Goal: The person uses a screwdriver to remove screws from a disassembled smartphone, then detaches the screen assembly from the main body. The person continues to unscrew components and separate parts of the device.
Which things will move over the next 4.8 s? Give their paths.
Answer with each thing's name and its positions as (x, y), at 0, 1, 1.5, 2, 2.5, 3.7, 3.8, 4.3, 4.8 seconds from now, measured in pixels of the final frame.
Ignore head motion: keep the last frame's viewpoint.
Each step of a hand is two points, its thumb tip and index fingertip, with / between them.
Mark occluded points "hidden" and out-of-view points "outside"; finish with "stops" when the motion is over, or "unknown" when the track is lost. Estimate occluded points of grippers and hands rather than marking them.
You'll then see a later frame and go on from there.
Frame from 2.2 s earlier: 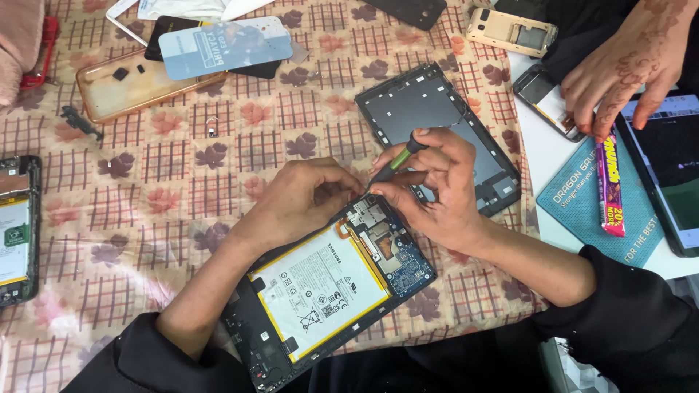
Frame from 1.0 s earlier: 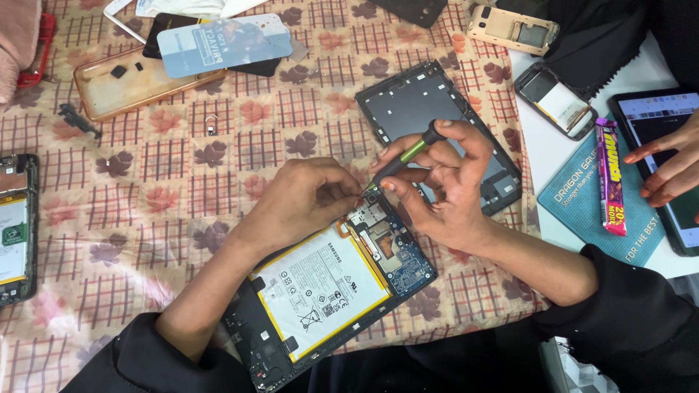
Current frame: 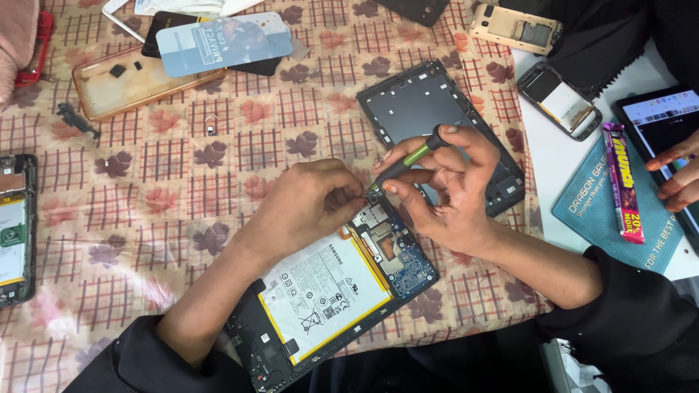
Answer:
black and green precision screwdriver: (404, 164) (397, 168) (393, 171) (371, 173) (367, 176) (380, 172) (373, 175) (378, 171) (385, 190)
right hand: (393, 181)/(439, 132) (386, 189)/(423, 140) (382, 191)/(415, 144) (369, 187)/(378, 139) (374, 186)/(377, 154) (378, 189)/(400, 143) (381, 192)/(388, 149) (387, 190)/(402, 145) (373, 209)/(397, 167)

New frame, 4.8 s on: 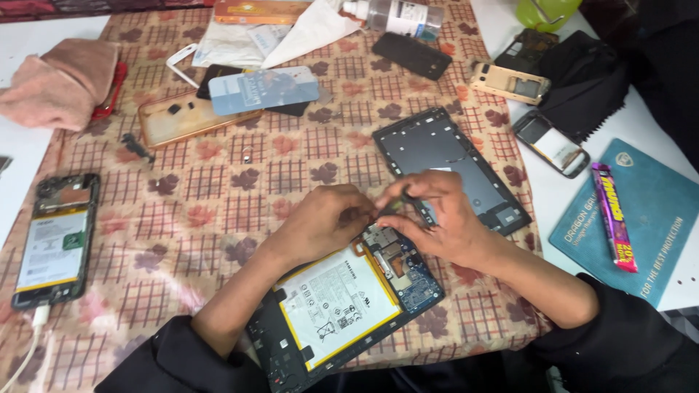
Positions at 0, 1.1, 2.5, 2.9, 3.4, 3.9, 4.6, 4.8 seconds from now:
black and green precision screwdriver: (394, 206) (477, 115) (422, 170) (406, 185) (398, 198) (397, 198) (400, 200) (401, 193)
left hand: (368, 221)/(374, 213) (389, 288)/(404, 219) (364, 219)/(381, 205) (369, 236)/(383, 214) (368, 232)/(381, 216) (368, 232)/(380, 217) (366, 251)/(385, 216) (363, 253)/(382, 212)
right hand: (384, 224)/(406, 185) (470, 124)/(516, 78) (421, 184)/(444, 117) (401, 203)/(426, 139) (395, 216)/(422, 154) stops

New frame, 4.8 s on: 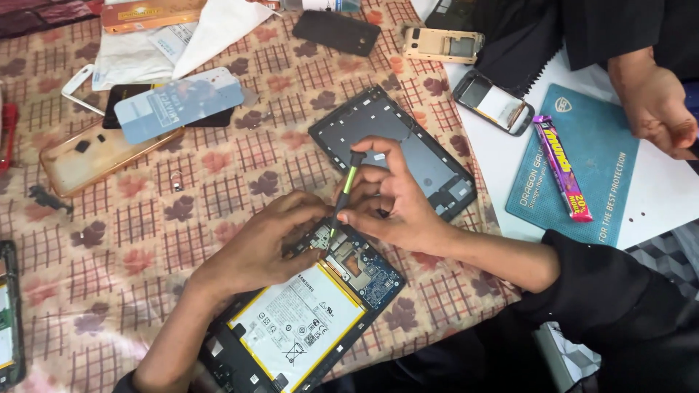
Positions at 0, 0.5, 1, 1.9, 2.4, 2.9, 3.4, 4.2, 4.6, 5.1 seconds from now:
black and green precision screwdriver: (345, 192) (344, 194) (345, 206) (344, 210) (343, 216) (347, 216) (348, 218) (334, 239) (320, 244) (322, 231)
left hand: (319, 261)/(332, 214) (320, 260)/(331, 214) (316, 258)/(333, 219) (313, 260)/(333, 221) (308, 260)/(331, 221) (309, 257)/(336, 219) (313, 258)/(336, 220) (310, 260)/(335, 224) (314, 256)/(331, 229) (318, 257)/(331, 231)
right hand: (346, 218)/(355, 151) (345, 219)/(353, 152) (348, 226)/(360, 166) (349, 230)/(363, 169) (349, 237)/(363, 184) (353, 233)/(369, 182) (352, 238)/(368, 184) (342, 244)/(335, 209) (327, 265)/(313, 228) (332, 248)/(327, 209)

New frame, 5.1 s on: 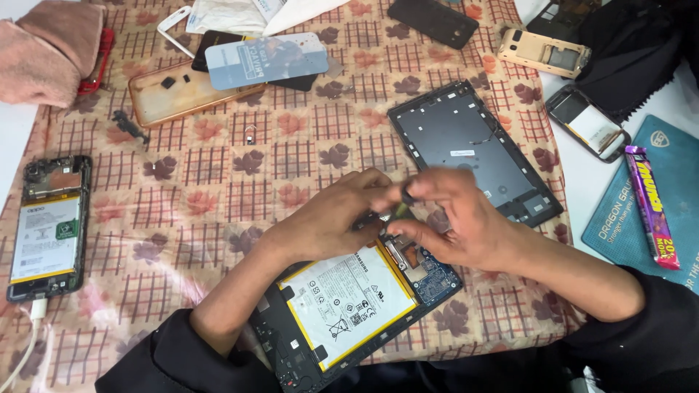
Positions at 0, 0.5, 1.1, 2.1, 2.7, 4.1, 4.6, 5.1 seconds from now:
black and green precision screwdriver: (399, 211) (398, 226) (385, 223) (401, 214) (492, 131) (428, 205) stops
left hand: (379, 237)/(397, 214) (378, 228)/(393, 215) (367, 228)/(399, 208) (379, 224)/(397, 198) (393, 260)/(412, 196) (396, 239)/(410, 205) stops
right hand: (400, 230)/(415, 189) (393, 250)/(404, 206) (404, 246)/(410, 211) (386, 236)/(404, 179) (479, 160)/(526, 92) (426, 232)/(443, 155) (425, 231)/(445, 158) (422, 237)/(448, 160)

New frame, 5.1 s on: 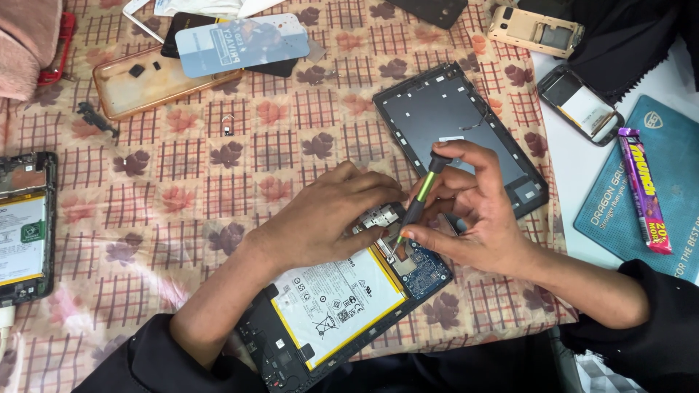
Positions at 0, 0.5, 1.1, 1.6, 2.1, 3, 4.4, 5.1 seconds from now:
black and green precision screwdriver: (418, 200) (418, 199) (417, 198) (424, 195) (426, 188) (432, 190) (422, 223) (422, 217)
left hand: (383, 238)/(401, 198) (384, 238)/(400, 200) (387, 257)/(403, 200) (377, 265)/(401, 226) (386, 270)/(390, 257) (389, 268)/(393, 257) (374, 258)/(397, 245) (377, 259)/(396, 246)
right hand: (412, 231)/(438, 150) (412, 229)/(437, 149) (410, 228)/(435, 146) (418, 222)/(447, 137) (416, 215)/(452, 130) (422, 214)/(465, 134) (413, 250)/(450, 191) (415, 245)/(449, 177)

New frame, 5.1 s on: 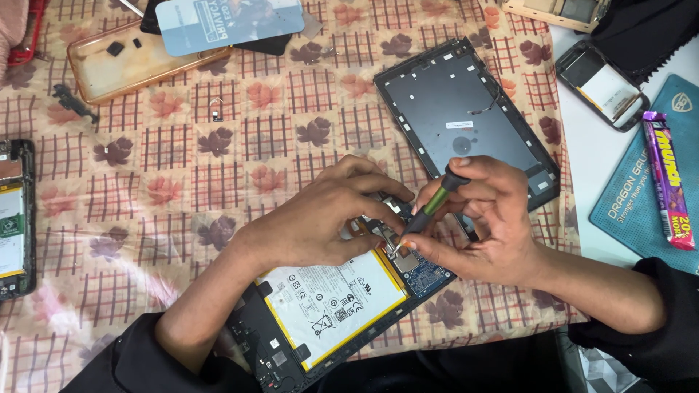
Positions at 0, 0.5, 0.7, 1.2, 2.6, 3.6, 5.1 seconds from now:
black and green precision screwdriver: (426, 212) (426, 212) (425, 213) (422, 223) (403, 269) (403, 251) (418, 213)
left hand: (377, 253)/(398, 240) (378, 254)/(397, 239) (378, 254)/(396, 240) (377, 253)/(399, 237) (375, 255)/(396, 234) (372, 257)/(398, 227) (382, 253)/(403, 219)
right hand: (418, 241)/(457, 169) (418, 240)/(458, 170) (416, 241)/(456, 174) (416, 248)/(447, 193) (406, 270)/(411, 275) (410, 277)/(418, 239) (406, 234)/(442, 173)

